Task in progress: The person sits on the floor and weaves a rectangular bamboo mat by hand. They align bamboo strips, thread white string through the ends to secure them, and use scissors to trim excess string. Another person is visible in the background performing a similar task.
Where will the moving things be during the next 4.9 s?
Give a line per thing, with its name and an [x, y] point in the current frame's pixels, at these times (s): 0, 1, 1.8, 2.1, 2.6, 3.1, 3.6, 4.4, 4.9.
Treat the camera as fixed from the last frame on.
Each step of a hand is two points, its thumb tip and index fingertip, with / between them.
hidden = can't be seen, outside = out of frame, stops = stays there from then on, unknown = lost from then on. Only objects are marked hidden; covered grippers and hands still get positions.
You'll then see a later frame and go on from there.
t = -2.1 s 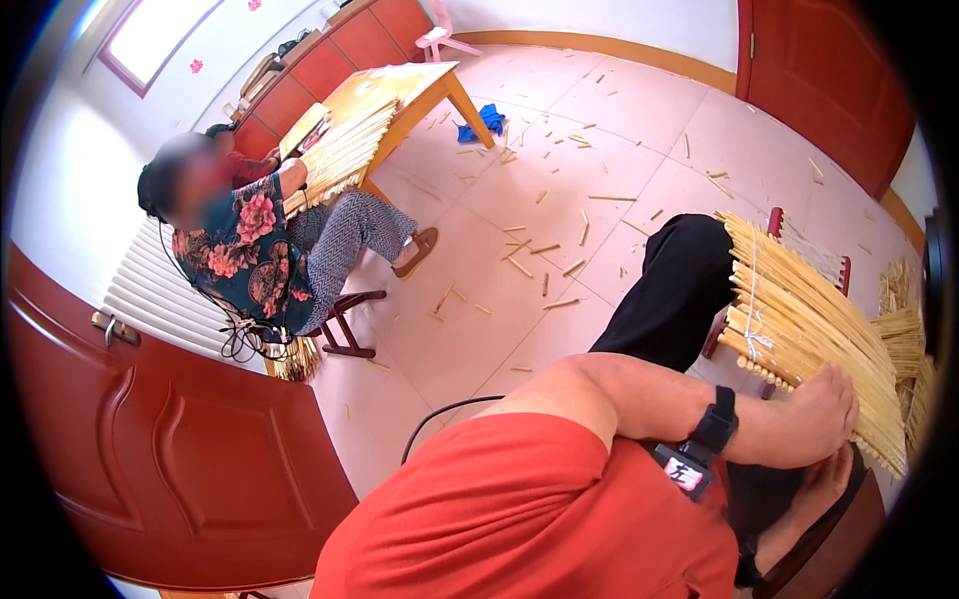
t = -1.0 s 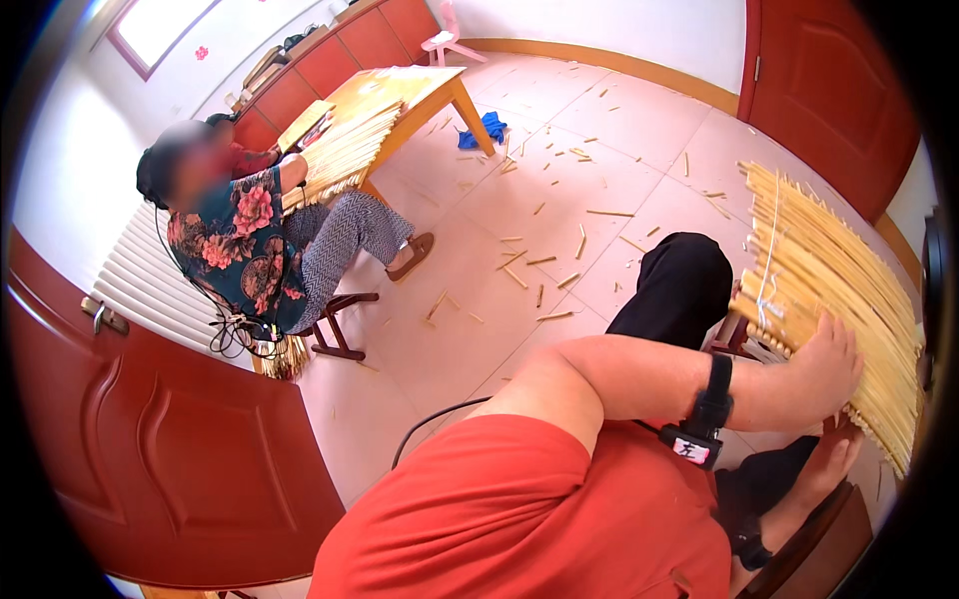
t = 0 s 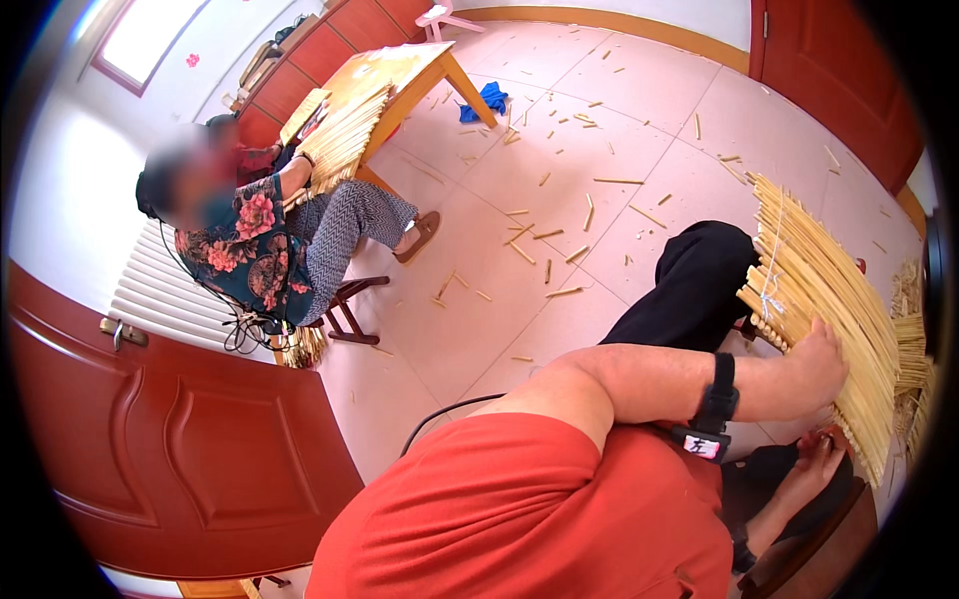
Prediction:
bamboo strip mat: [832, 307] [861, 364] [867, 371] [870, 371] [869, 375] [864, 376] [864, 368] [866, 383] [847, 390]
needle with white string: hidden [816, 417] [818, 418] [818, 418] [823, 416] [827, 411] [845, 392] [858, 401] hidden
left hand: [823, 393]/[837, 358] [811, 376]/[846, 373] [827, 388]/[851, 385] [827, 389]/[853, 388] [829, 387]/[853, 387] [827, 389]/[851, 391] [836, 376]/[859, 383] [832, 396]/[858, 403] [807, 434]/[827, 429]
right hand: [824, 445]/[833, 429] [816, 421]/[810, 417] [817, 423]/[815, 415] [818, 423]/[819, 413] [820, 419]/[820, 411] [828, 414]/[821, 417] [837, 411]/[831, 409] [857, 432]/[843, 423] [834, 438]/[819, 434]

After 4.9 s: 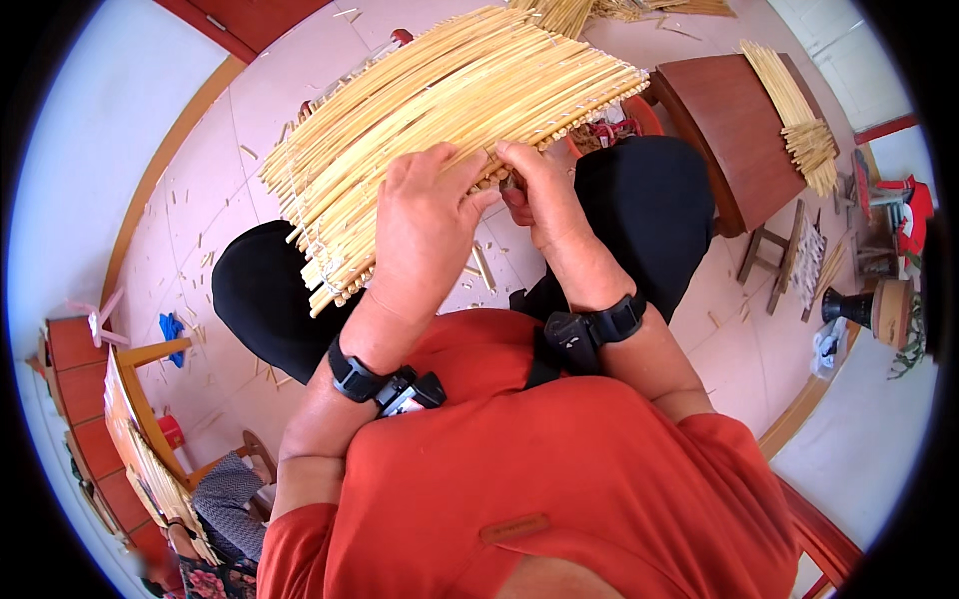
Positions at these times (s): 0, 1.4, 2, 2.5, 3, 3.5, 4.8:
bamboo strip mat: [442, 117] [441, 118] [440, 138] [411, 109] [408, 110] [407, 106] [408, 124]
needle with white string: hidden hidden hidden hidden hidden [443, 175] [436, 133]
left hand: [472, 191]/[476, 158] [491, 157]/[488, 156] [447, 247]/[458, 192] [405, 203]/[420, 158] [439, 216]/[426, 159] [451, 194]/[435, 145] [408, 165]/[447, 179]
right hand: [507, 141]/[496, 161] [504, 152]/[500, 173] [511, 202]/[501, 186] [493, 189]/[499, 200] [462, 183]/[458, 174] [448, 187]/[453, 184] [429, 121]/[437, 135]

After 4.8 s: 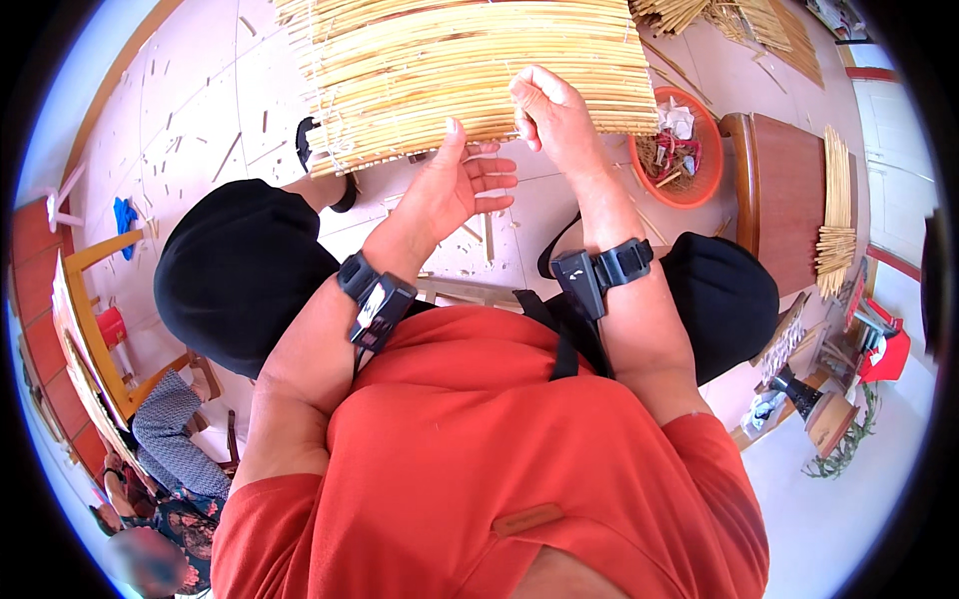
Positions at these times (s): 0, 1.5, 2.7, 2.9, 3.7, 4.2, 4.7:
needle with white string: [514, 99] [497, 128] [504, 132] [510, 133] [496, 134] stops
left hand: [456, 120]/[496, 150] [426, 114]/[455, 119] [427, 111]/[454, 116] [433, 111]/[460, 116] [424, 107]/[448, 112] stops
right hand: [511, 80]/[513, 102] [513, 134]/[512, 127] [523, 137]/[523, 136] [522, 126]/[523, 133] [510, 129]/[515, 129] [509, 136]/[509, 132] [513, 139]/[508, 130]

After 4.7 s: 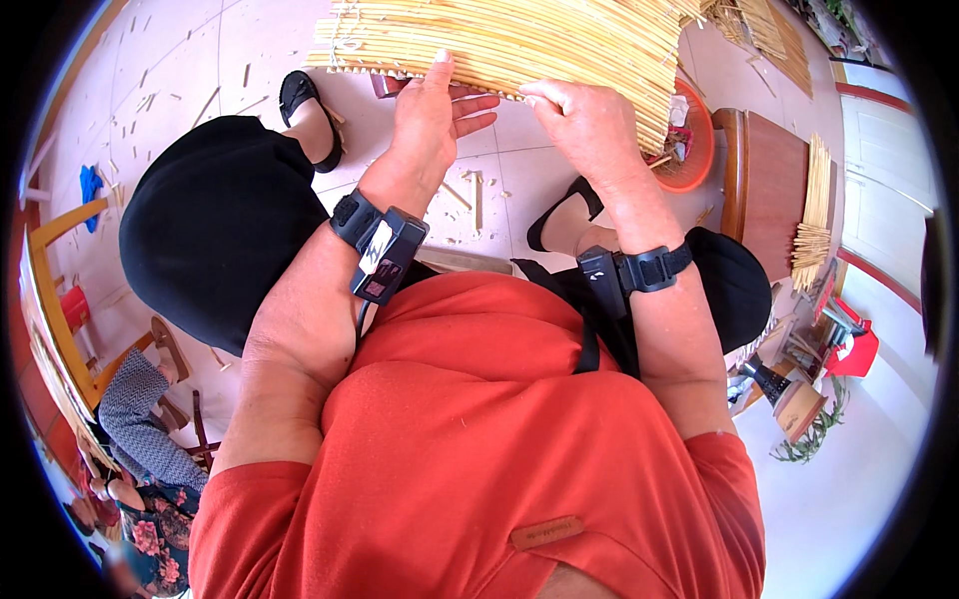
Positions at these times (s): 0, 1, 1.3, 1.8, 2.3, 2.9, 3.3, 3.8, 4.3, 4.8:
bamboo strip mat: [512, 37] [509, 38] [508, 32] [502, 32] [502, 27] [479, 38] stops
left hand: [444, 52]/[467, 67] [447, 55]/[465, 67] [446, 55]/[466, 67] [448, 55]/[468, 68] [451, 56]/[473, 70] [445, 70]/[472, 82] [451, 71]/[476, 82] stops
right hand: [538, 101]/[531, 91] [530, 91]/[528, 88] [532, 80]/[531, 83] [536, 81]/[535, 86] [530, 70]/[534, 73] [536, 75]/[535, 76] [533, 84]/[533, 82] [533, 73]/[536, 73] [539, 83]/[534, 80] [519, 82]/[521, 80]

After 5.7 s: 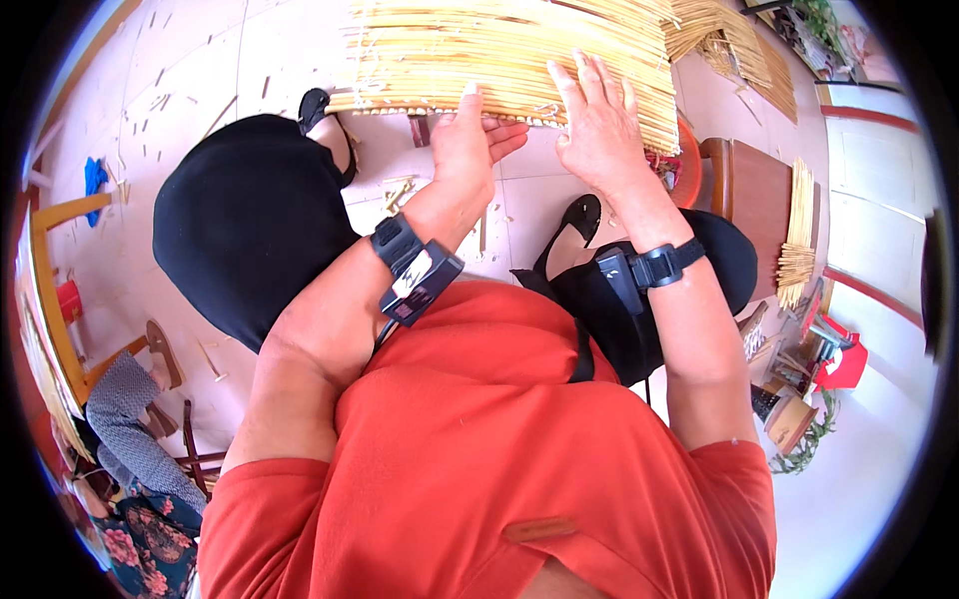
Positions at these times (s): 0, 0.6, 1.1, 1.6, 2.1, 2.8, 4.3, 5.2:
bamboo strip mat: [506, 52] outside outside [453, 24] [458, 31] [443, 56] outside outside
left hand: [470, 88]/[492, 102] [534, 123]/[537, 125] [397, 43]/[411, 42] [341, 53]/[317, 58] [510, 47]/[498, 4] [509, 44]/outside [464, 54]/[469, 54] outside
right hand: [569, 115]/[559, 63] [740, 78]/[755, 61] [587, 79]/[576, 57] [551, 116]/[552, 106] [505, 97]/[514, 95] [522, 57]/[520, 63] [583, 181]/[581, 175] [661, 226]/[657, 221]

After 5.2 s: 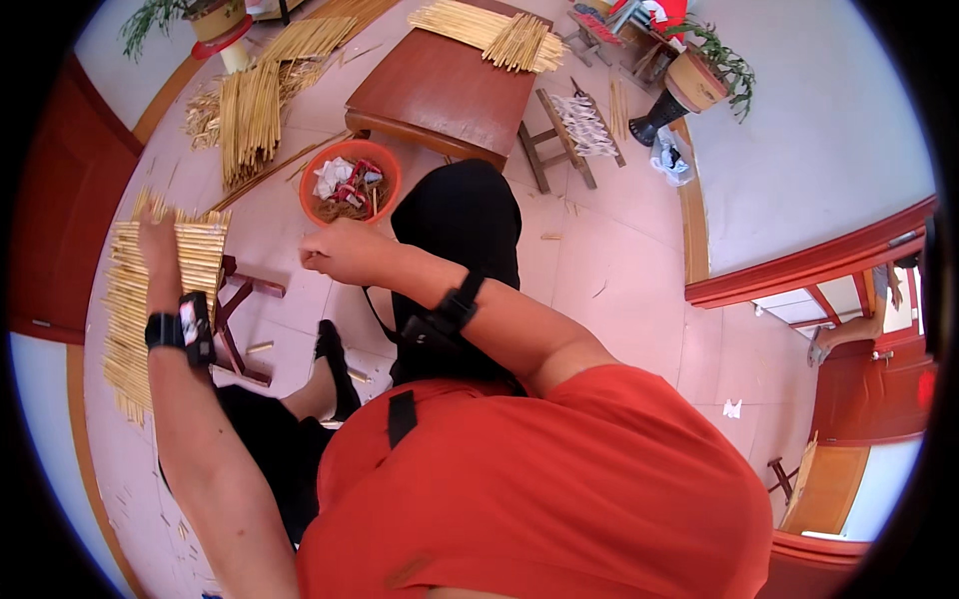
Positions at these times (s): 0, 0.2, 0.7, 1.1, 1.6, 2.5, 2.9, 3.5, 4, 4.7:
left hand: [172, 210]/[153, 201] [278, 145]/[278, 131] [300, 206]/[295, 193] [192, 329]/[185, 321] [184, 373]/[181, 367] [197, 373]/[189, 361] unknown
right hand: [314, 262]/[316, 260] [371, 263]/[376, 260] [347, 179]/[338, 165] [300, 225]/[296, 213] [294, 220]/[293, 217] [291, 201]/[290, 207] [290, 205]/[291, 208] [261, 212]/[261, 214] [249, 227]/[251, 226] [252, 223]/[253, 223]

